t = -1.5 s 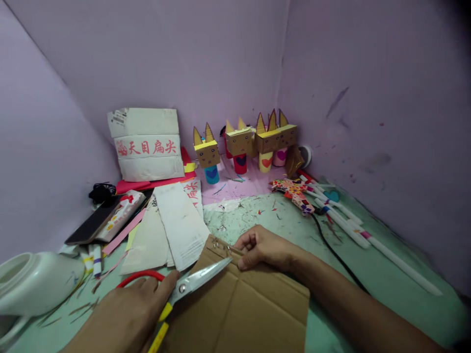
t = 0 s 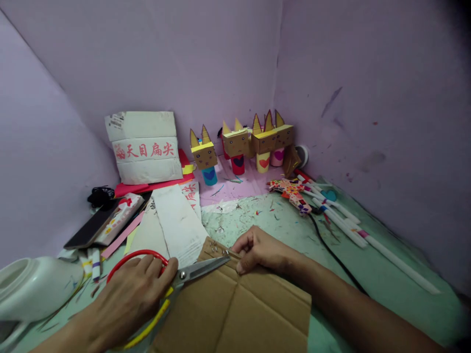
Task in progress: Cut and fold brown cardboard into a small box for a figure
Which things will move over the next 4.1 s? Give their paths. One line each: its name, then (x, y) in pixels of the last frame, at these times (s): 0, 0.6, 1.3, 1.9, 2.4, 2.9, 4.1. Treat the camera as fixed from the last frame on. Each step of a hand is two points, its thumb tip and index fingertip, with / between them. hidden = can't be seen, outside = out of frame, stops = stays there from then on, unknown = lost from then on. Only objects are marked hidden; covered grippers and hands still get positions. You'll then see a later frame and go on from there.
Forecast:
red and yellow handled scissors: (174, 279) (172, 278) (178, 284) (182, 286) (186, 285) (184, 287) (160, 299)
left hand: (152, 275)/(171, 267) (147, 285)/(171, 276) (163, 293)/(174, 294) (157, 291)/(177, 291) (162, 287)/(180, 285) (164, 297)/(179, 289) (138, 323)/(165, 288)
right hand: (239, 276)/(230, 267) (233, 264)/(229, 264) (236, 256)/(240, 264) (220, 250)/(236, 257) (220, 254)/(234, 260) (222, 254)/(235, 260) (223, 269)/(225, 261)

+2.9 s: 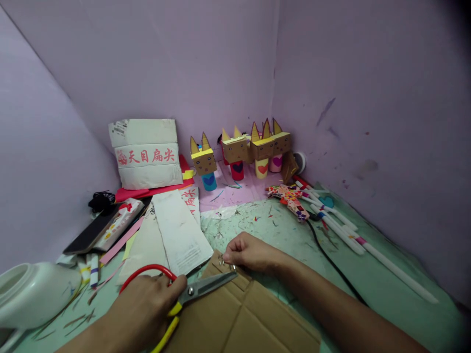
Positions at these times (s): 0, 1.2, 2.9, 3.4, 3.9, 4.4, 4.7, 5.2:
red and yellow handled scissors: (183, 294) (158, 306) hidden (167, 299) (168, 295) (169, 291) (167, 292) (164, 298)
brown cardboard sheet: (238, 314) (226, 316) (231, 308) (233, 308) (234, 308) (235, 301) (231, 316) (234, 312)
left hand: (162, 304)/(177, 296) (135, 330)/(163, 294) unknown
right hand: (221, 261)/(234, 266) (221, 275)/(224, 267) (228, 278)/(216, 263) (228, 280)/(216, 266) (228, 283)/(213, 266) (228, 284)/(215, 270) (228, 284)/(216, 269) (230, 283)/(220, 267)

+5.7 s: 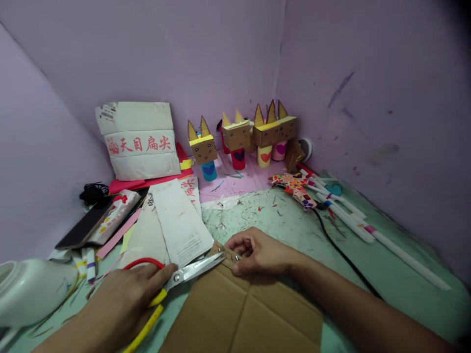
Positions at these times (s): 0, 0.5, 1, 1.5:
brown cardboard sheet: (241, 306) (244, 308) (240, 322) (240, 322)
right hand: (235, 278)/(222, 261) (237, 281)/(219, 268) (233, 277)/(221, 264) (210, 253)/(217, 257)

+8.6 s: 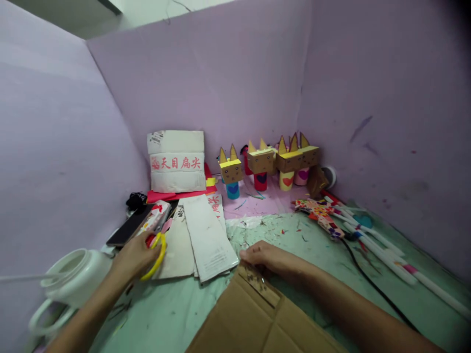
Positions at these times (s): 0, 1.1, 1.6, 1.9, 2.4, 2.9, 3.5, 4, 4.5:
brown cardboard sheet: (261, 322) (253, 290) (253, 289) (250, 293) (246, 293) (236, 303) (233, 303) (233, 302) (230, 296)
right hand: (237, 258)/(255, 270) (257, 250)/(250, 245) (256, 260)/(251, 248) (258, 250)/(248, 247) (253, 259)/(253, 258) (256, 257)/(251, 262) (246, 264)/(245, 248) (240, 255)/(246, 266) (262, 231)/(265, 236)

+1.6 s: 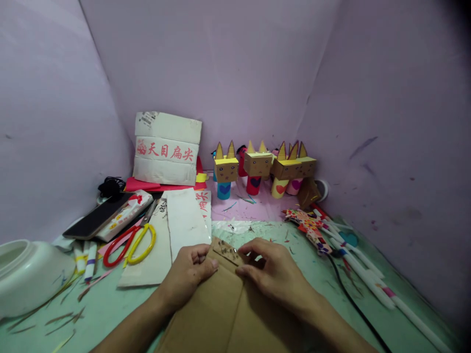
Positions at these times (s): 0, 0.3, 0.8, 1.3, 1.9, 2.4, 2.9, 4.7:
brown cardboard sheet: (235, 306) (231, 311) (227, 310) (214, 324) (211, 324) (211, 323) (208, 316) (264, 293)
left hand: (225, 261)/(229, 258) (226, 272)/(232, 273) (222, 271)/(227, 270) (219, 280)/(219, 279) (212, 279)/(217, 280) (211, 290)/(213, 288) (211, 283)/(217, 285) (202, 249)/(207, 262)
right hand: (241, 271)/(237, 257) (245, 260)/(234, 255) (239, 269)/(237, 267) (243, 268)/(236, 274) (231, 276)/(232, 257) (225, 265)/(230, 278) (253, 240)/(255, 245) unknown

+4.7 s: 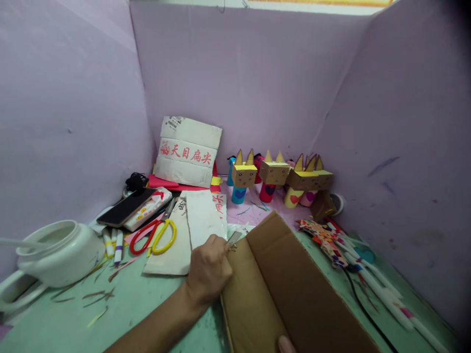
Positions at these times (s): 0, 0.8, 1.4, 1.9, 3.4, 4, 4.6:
red and yellow handled scissors: (158, 228) (158, 228) (158, 228) (158, 228) hidden (212, 268) (215, 278)
brown cardboard sheet: (283, 294) (254, 303) (260, 273) (266, 245) (263, 306) (271, 308) (275, 313)

